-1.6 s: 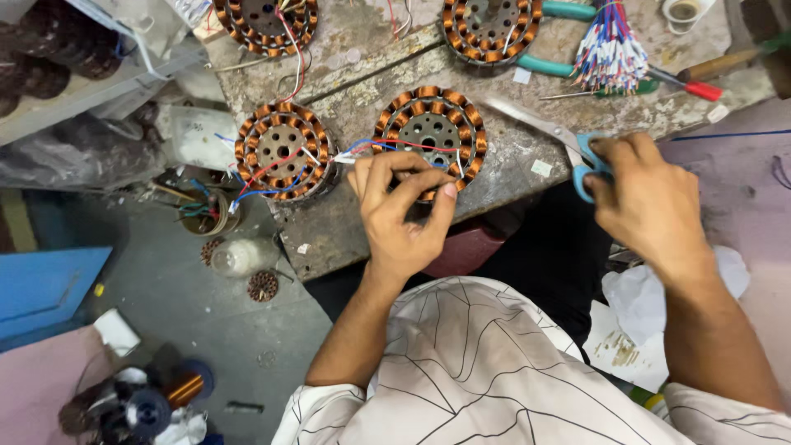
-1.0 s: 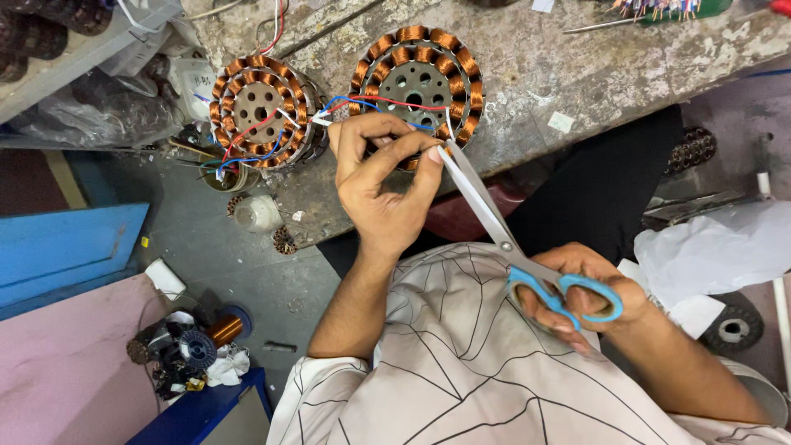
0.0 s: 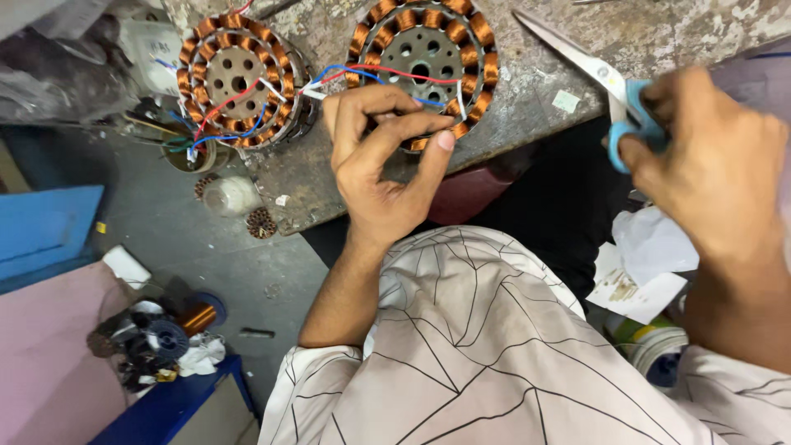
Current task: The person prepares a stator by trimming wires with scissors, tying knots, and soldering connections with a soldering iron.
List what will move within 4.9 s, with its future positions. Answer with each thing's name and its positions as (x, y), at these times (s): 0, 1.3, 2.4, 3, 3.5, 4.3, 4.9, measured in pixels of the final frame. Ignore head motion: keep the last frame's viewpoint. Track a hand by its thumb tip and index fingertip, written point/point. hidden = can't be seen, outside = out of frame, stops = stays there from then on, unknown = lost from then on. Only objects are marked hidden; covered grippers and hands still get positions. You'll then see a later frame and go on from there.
blue-handled scissors: (612, 82) (606, 44) stops
copper stator with red and blue leads: (421, 68) (421, 68) (421, 68) (421, 68) (463, 77) (245, 74) (248, 57)
left hand: (448, 133)/(443, 119) (441, 145)/(436, 126) (445, 145)/(437, 128) (449, 143)/(435, 128) (507, 177)/outside (333, 128)/outside (469, 85)/outside
right hand: (626, 138)/(654, 103) (468, 130)/(453, 120) (489, 149)/(467, 128) (474, 142)/(478, 124) (483, 198)/(488, 194) (514, 156)/(516, 149) (515, 159)/(518, 152)

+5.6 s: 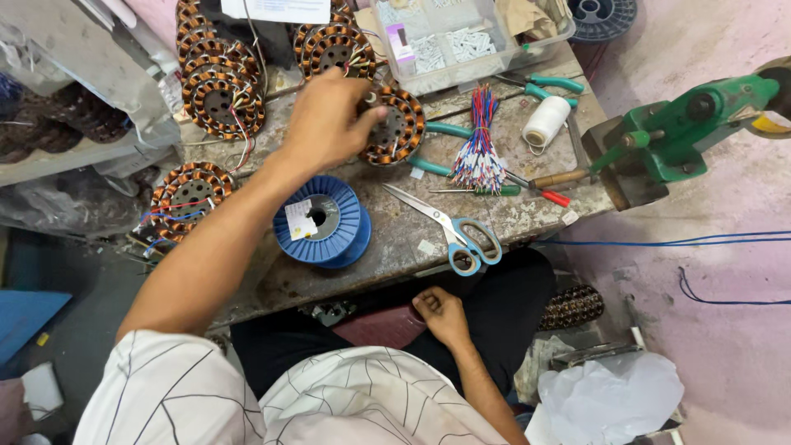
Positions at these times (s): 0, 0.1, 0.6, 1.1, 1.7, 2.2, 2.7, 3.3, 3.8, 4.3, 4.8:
copper stator with metal shaft: (386, 125) (369, 123) (308, 213) (307, 219) hidden hidden hidden (343, 233) stops
white plastic bag: (609, 396) (609, 396) (609, 396) (609, 396) (610, 393) (593, 385) (623, 420) (596, 426) outside outside (588, 404)
left hand: (383, 112)/(359, 108) (361, 111)/(332, 110) (292, 204)/(268, 191) (284, 216)/(280, 205) (494, 380)/(510, 344) (555, 408)/(557, 390) (590, 402)/(596, 391) outside/(595, 441) outside (634, 413)/(617, 408) (596, 349)/(615, 376)
right hand: (415, 300)/(419, 300) (414, 299)/(418, 299) (407, 303)/(414, 303) (446, 323)/(450, 322) (549, 426)/(587, 427) (593, 408)/(594, 412) (589, 426)/(598, 414) (559, 399)/(563, 385) (559, 403)/(564, 389) (561, 392)/(566, 376) (554, 404)/(561, 381)

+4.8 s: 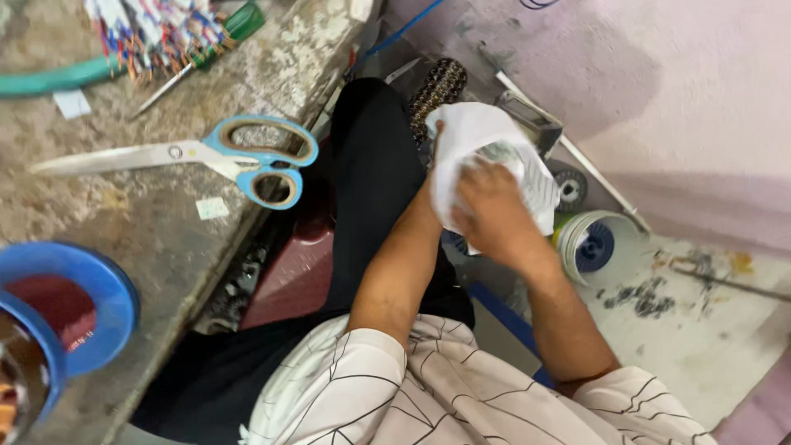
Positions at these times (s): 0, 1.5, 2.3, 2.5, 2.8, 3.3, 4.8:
white plastic bag: (492, 161) (493, 166) (498, 170) (507, 162) (514, 156) (518, 167) (524, 135)
left hand: (466, 106)/(497, 112) (457, 108)/(487, 115) (459, 113)/(487, 123) (459, 115)/(487, 125) (464, 113)/(495, 124) (478, 112)/(500, 126) (484, 172)/(477, 130)
right hand: (460, 212)/(451, 184) (483, 173)/(490, 154) (483, 152)/(478, 136) (498, 143)/(495, 128) (498, 136)/(496, 123) (512, 159)/(513, 149) (587, 192)/(586, 192)

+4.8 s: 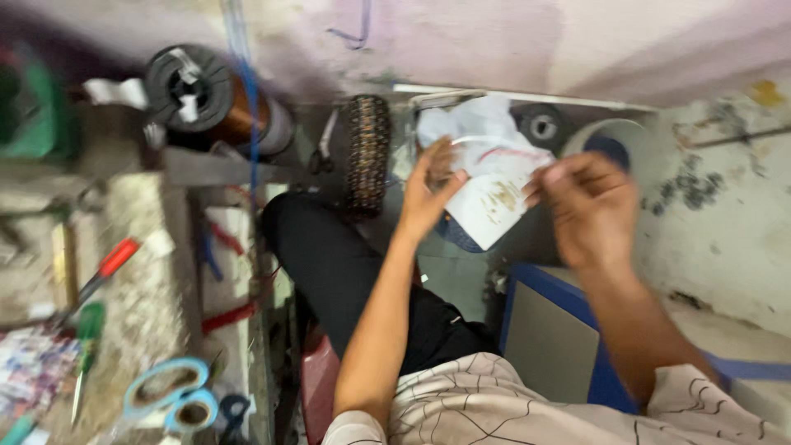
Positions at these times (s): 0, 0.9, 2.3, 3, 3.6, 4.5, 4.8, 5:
white plastic bag: (476, 133) (496, 78) stops
short red, blue and white lead wires: (507, 153) (282, 392) outside outside outside outside stops
left hand: (460, 179)/(437, 140) outside outside outside outside outside outside outside
right hand: (554, 172)/(553, 173) (346, 364)/(342, 358) outside outside outside outside outside outside

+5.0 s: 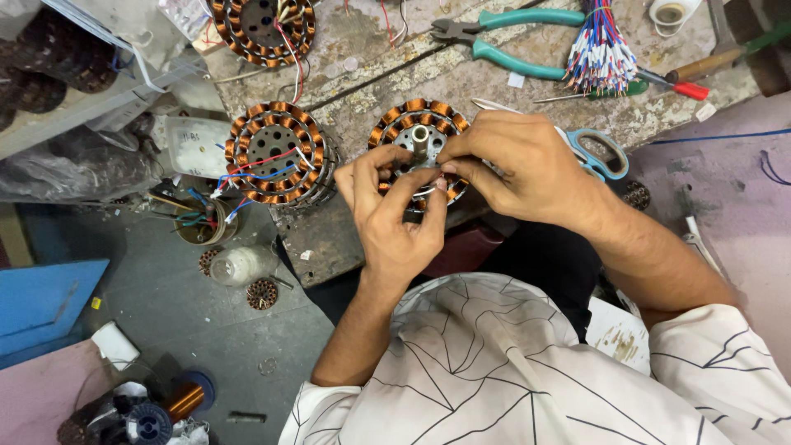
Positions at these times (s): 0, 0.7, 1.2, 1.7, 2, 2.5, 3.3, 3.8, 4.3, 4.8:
right hand: (448, 170)/(449, 157) (443, 171)/(442, 158) (443, 165)/(448, 148) (461, 194)/(452, 181) (470, 190)/(453, 177) (475, 176)/(458, 172) (451, 162)/(456, 153) (456, 170)/(458, 164) (459, 185)/(458, 176) (459, 172)/(457, 162)

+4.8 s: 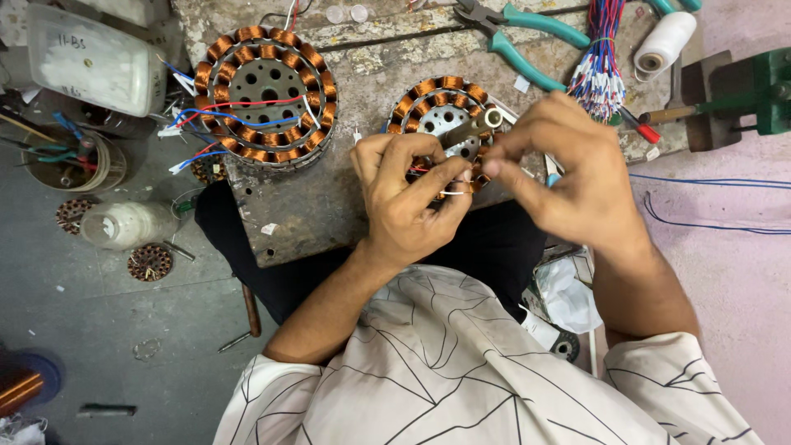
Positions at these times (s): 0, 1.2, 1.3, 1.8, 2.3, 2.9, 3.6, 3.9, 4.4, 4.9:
right hand: (494, 168)/(499, 156) (495, 165)/(498, 154) (493, 162)/(498, 151) (489, 181)/(496, 174) (490, 183)/(495, 174) (486, 168)/(493, 157) (490, 160)/(495, 152) (488, 179)/(492, 169) (494, 166)/(491, 152) (492, 186)/(495, 174)

